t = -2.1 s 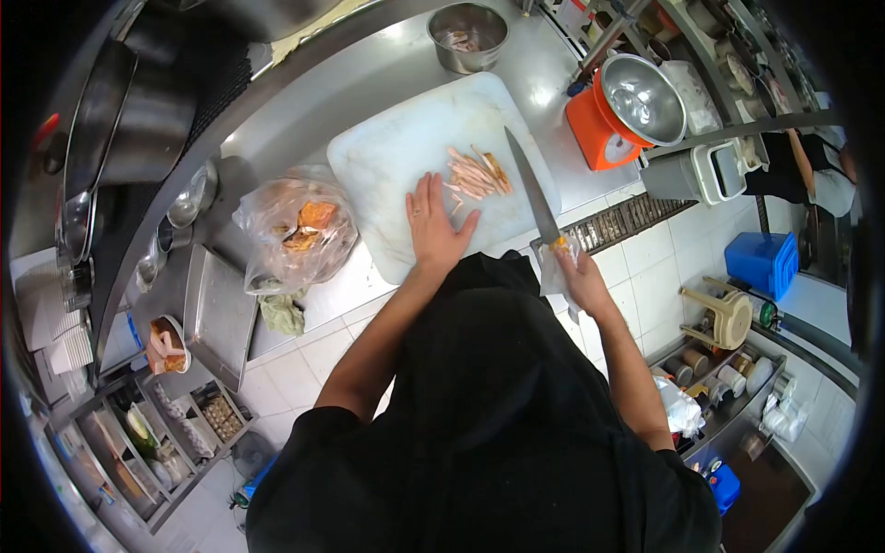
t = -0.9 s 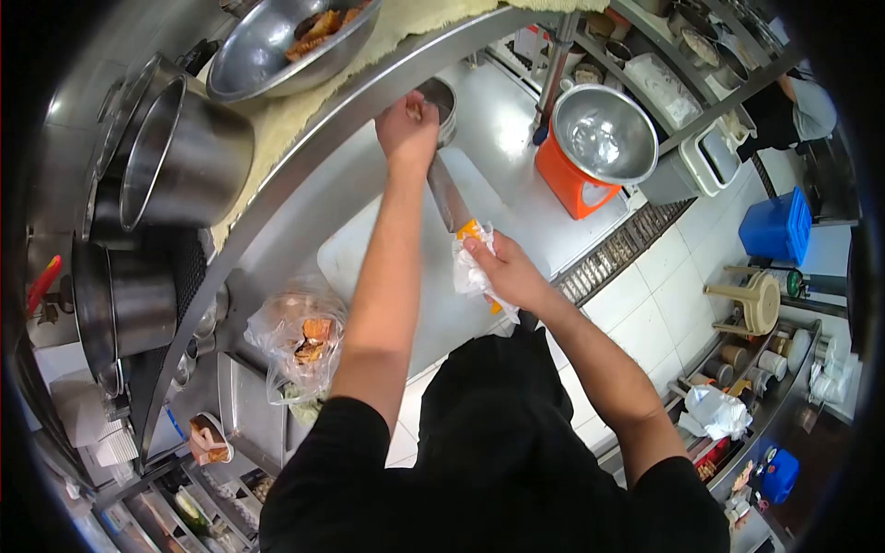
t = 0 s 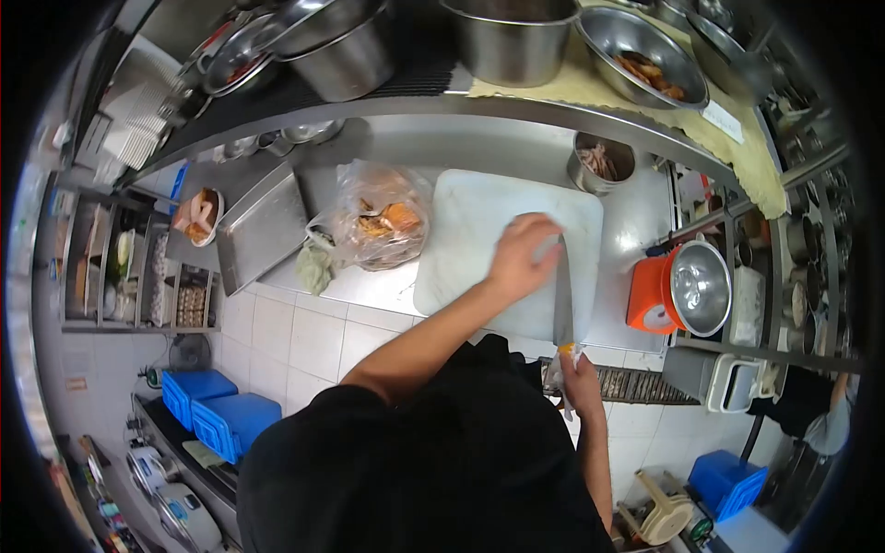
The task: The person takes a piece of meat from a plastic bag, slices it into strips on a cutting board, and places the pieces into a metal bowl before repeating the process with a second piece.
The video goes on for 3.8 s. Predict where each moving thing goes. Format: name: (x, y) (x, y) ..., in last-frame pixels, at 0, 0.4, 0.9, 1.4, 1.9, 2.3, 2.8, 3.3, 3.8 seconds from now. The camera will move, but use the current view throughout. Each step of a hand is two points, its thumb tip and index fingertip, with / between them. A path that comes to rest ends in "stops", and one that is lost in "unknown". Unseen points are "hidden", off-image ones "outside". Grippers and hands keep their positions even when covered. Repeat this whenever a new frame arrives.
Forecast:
large knife with wrapped yellow handle: (564, 311) (547, 284) (551, 279) stops
golden-skinned piece of meat: hidden hidden hidden hidden hidden hidden (375, 179) (362, 163) (402, 182)
left hand: (553, 248)/(556, 232) (381, 211)/(385, 199) (367, 189)/(370, 185) (375, 205)/(374, 201) (382, 206)/(380, 195) (392, 212)/(385, 204) (364, 197)/(363, 177) (364, 180)/(352, 164) (387, 198)/(383, 180)
right hand: (563, 355)/(564, 355) (559, 327)/(570, 325) (555, 320)/(567, 324) stops

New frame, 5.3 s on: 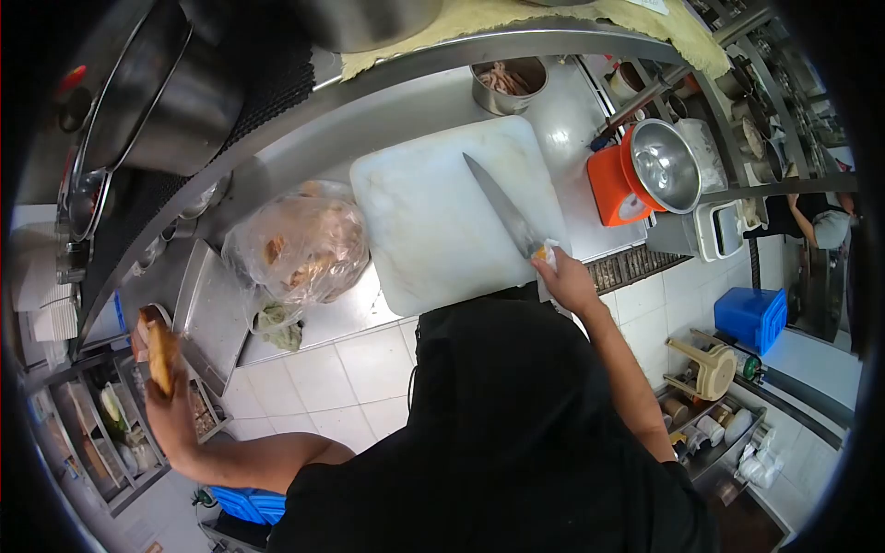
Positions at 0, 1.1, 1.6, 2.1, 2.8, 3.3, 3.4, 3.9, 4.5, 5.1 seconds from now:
large knife with wrapped yellow handle: (510, 218) (522, 230) (515, 243) (503, 239) (492, 253) (493, 260) (471, 235) (460, 232) (468, 229) (467, 226)
golden-skinned piece of meat: (162, 355) (480, 223) (480, 226) (473, 224) (472, 225) (472, 230) (471, 228) (468, 219) stops
flat pink slab of meat: hidden hidden hidden hidden hidden hidden hidden (442, 256) (426, 252) (270, 325)
left hand: (178, 372)/(166, 374) (473, 228)/(467, 193) (470, 228)/(462, 199) (467, 227)/(458, 197) (465, 231)/(459, 197) (460, 237)/(459, 203) (458, 241)/(450, 210) (424, 255)/(402, 231) (402, 258)/(388, 237) (240, 328)/(234, 310)
right hand: (534, 261)/(552, 252) (552, 277)/(569, 270) (557, 293)/(573, 285) (539, 288)/(555, 278) (503, 275)/(521, 269) (489, 276)/(507, 265) (489, 276)/(507, 266) (487, 273)/(507, 265) (500, 272)/(521, 264) (501, 270)/(522, 255)

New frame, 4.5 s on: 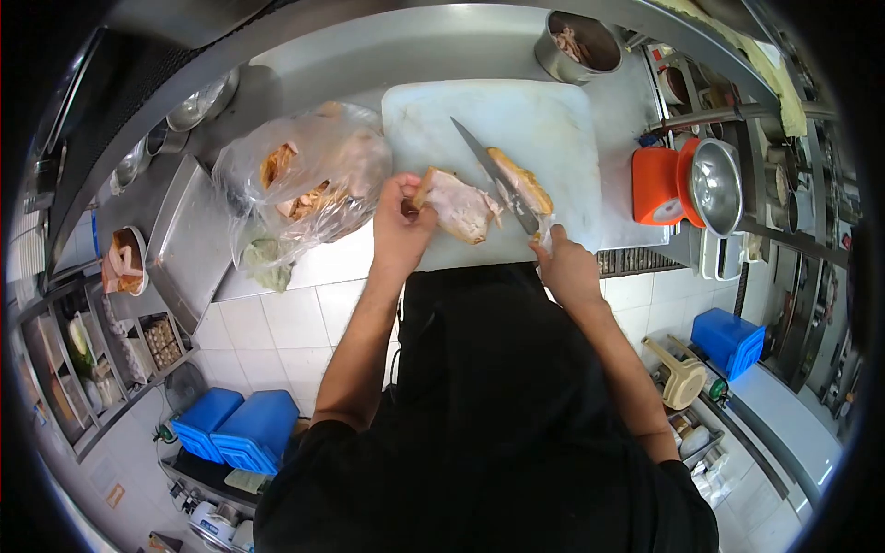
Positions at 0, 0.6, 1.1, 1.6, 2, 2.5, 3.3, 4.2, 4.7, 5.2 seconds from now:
large knife with wrapped yellow handle: (507, 191) (507, 186) (509, 191) (537, 195) (578, 193) (558, 216) (561, 216) (523, 191) (552, 196) (536, 213)
golden-skinned piece of meat: (521, 181) (521, 181) (521, 181) (521, 181) (522, 187) (520, 189) (535, 200) (523, 201) (519, 207) (497, 185)
flat pink slab of meat: (458, 206) (264, 266) (287, 183) (281, 155) stops
left hand: (431, 208)/(420, 180) (225, 267)/(221, 244) (261, 206)/(243, 187) (446, 195)/(449, 166) (496, 177)/(507, 148) (495, 172)/(503, 158) (521, 218)/(502, 205) (515, 214)/(515, 197) (501, 211)/(493, 199) (486, 200)/(480, 181)
right hand: (533, 245)/(556, 241) (535, 243)/(558, 232) (536, 246)/(556, 239) (572, 265)/(590, 262) (599, 268)/(615, 260) (590, 285)/(607, 280) (596, 293)/(610, 285) (549, 249)/(566, 241) (578, 260)/(595, 254) (562, 268)/(577, 259)

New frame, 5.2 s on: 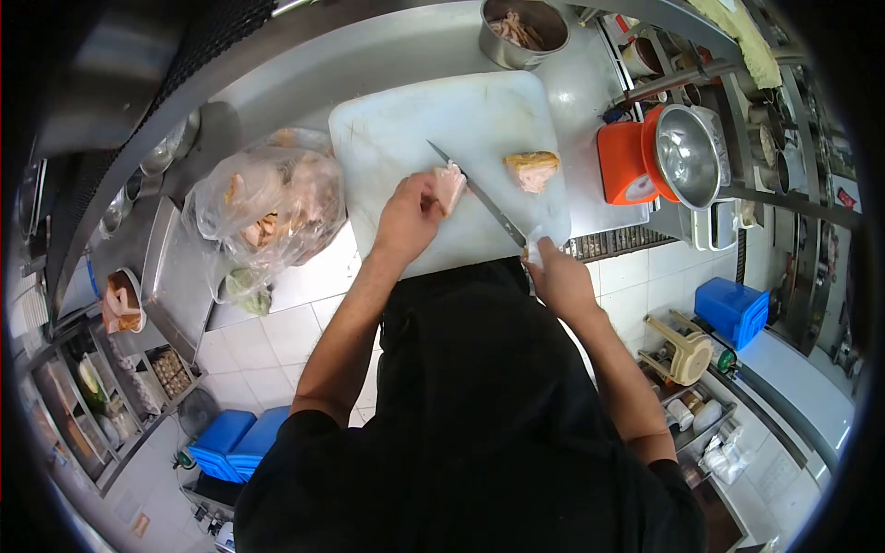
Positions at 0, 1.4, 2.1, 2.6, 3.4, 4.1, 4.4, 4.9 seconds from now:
large knife with wrapped yellow handle: (494, 210) (492, 214) (471, 184) (487, 212) (459, 176) (463, 193) (460, 186) (461, 198)
golden-skinned piece of meat: (447, 188) (463, 192) (460, 186) (461, 198) (459, 196) (454, 196) stops
left hand: (440, 204)/(431, 187) (467, 203)/(451, 179) (467, 201)/(449, 174) (456, 201)/(445, 184) (454, 201)/(447, 181) (449, 202)/(441, 188) stops
right hand: (528, 263)/(543, 252) (551, 280)/(553, 271) (512, 243)/(525, 228) (540, 277)/(552, 262) (503, 231)/(516, 218) (513, 250)/(522, 236) (508, 244)/(522, 229) (512, 253)/(526, 238)

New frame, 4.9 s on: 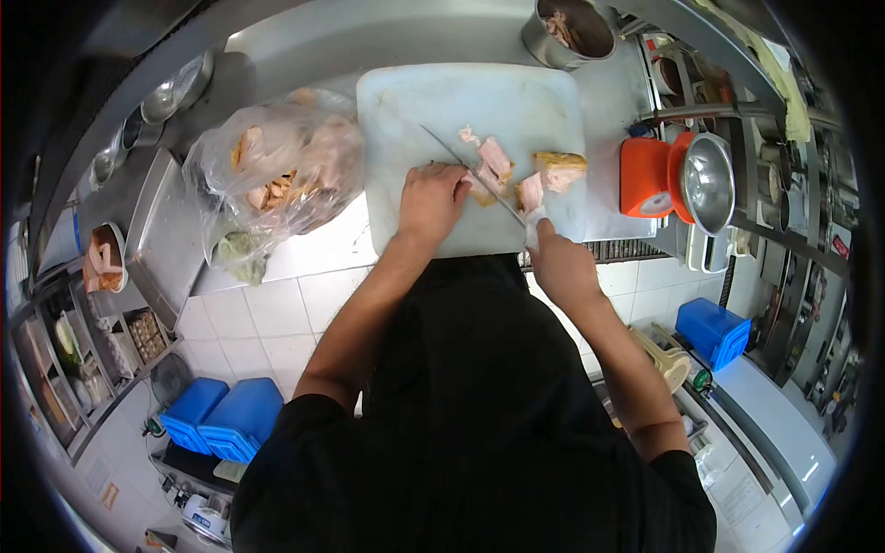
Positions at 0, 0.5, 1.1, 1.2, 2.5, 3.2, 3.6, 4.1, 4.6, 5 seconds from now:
large knife with wrapped yellow handle: (487, 187) (480, 181) (467, 177) (460, 171) (479, 179) (459, 169) (476, 177) (513, 174) (501, 177) (481, 159)
golden-skinned piece of meat: (478, 185) (482, 171) (478, 169) (477, 168) (479, 169) (484, 165) (490, 162) (493, 159) (484, 177) (480, 179)
left hand: (468, 185)/(464, 174) (463, 183)/(458, 177) (455, 181)/(451, 177) (456, 182)/(451, 181) (452, 176)/(450, 167) (453, 178)/(440, 165) (463, 176)/(457, 157) (477, 158)/(473, 140) (465, 172)/(460, 162) (466, 169)/(467, 158)
right hand: (531, 249)/(546, 236) (523, 246)/(539, 231) (509, 238)/(527, 220) (498, 230)/(515, 215) (523, 239)/(542, 226) (501, 233)/(516, 222) (509, 241)/(527, 231) (531, 239)/(551, 237) (525, 248)/(546, 243) (504, 225)/(525, 217)

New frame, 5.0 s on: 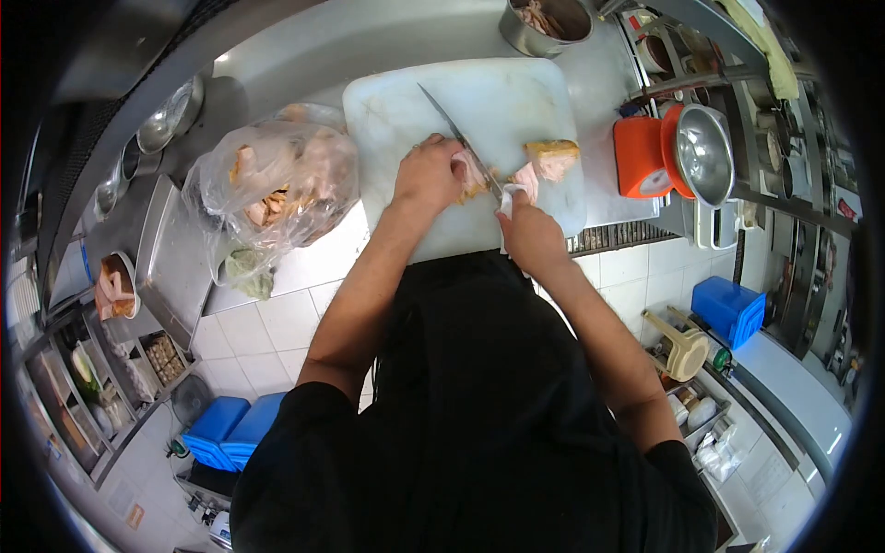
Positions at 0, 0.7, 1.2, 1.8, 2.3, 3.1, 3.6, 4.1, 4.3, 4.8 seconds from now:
large knife with wrapped yellow handle: (472, 155) (471, 163) (462, 157) (453, 159) (467, 194) (492, 187) (505, 192) (473, 214) (469, 214) (574, 110)
golden-skinned piece of meat: (469, 174) (467, 177) (469, 179) (466, 179) (471, 182) (471, 182) (475, 171) (470, 175) (467, 168) (625, 51)
left hand: (458, 166)/(458, 156) (456, 171)/(451, 160) (450, 171)/(446, 160) (444, 174)/(438, 167) (465, 195)/(443, 148) (427, 146)/(426, 130) (478, 185)/(453, 140) (476, 178)/(465, 152) (469, 173)/(462, 152) (597, 49)/(595, 27)
right hand: (501, 218)/(521, 208) (505, 226)/(526, 218) (496, 216)/(518, 206) (493, 219)/(513, 205) (516, 238)/(531, 222) (522, 254)/(537, 243) (516, 251)/(519, 245) (480, 250)/(488, 250) (475, 250)/(480, 248) (566, 149)/(558, 152)

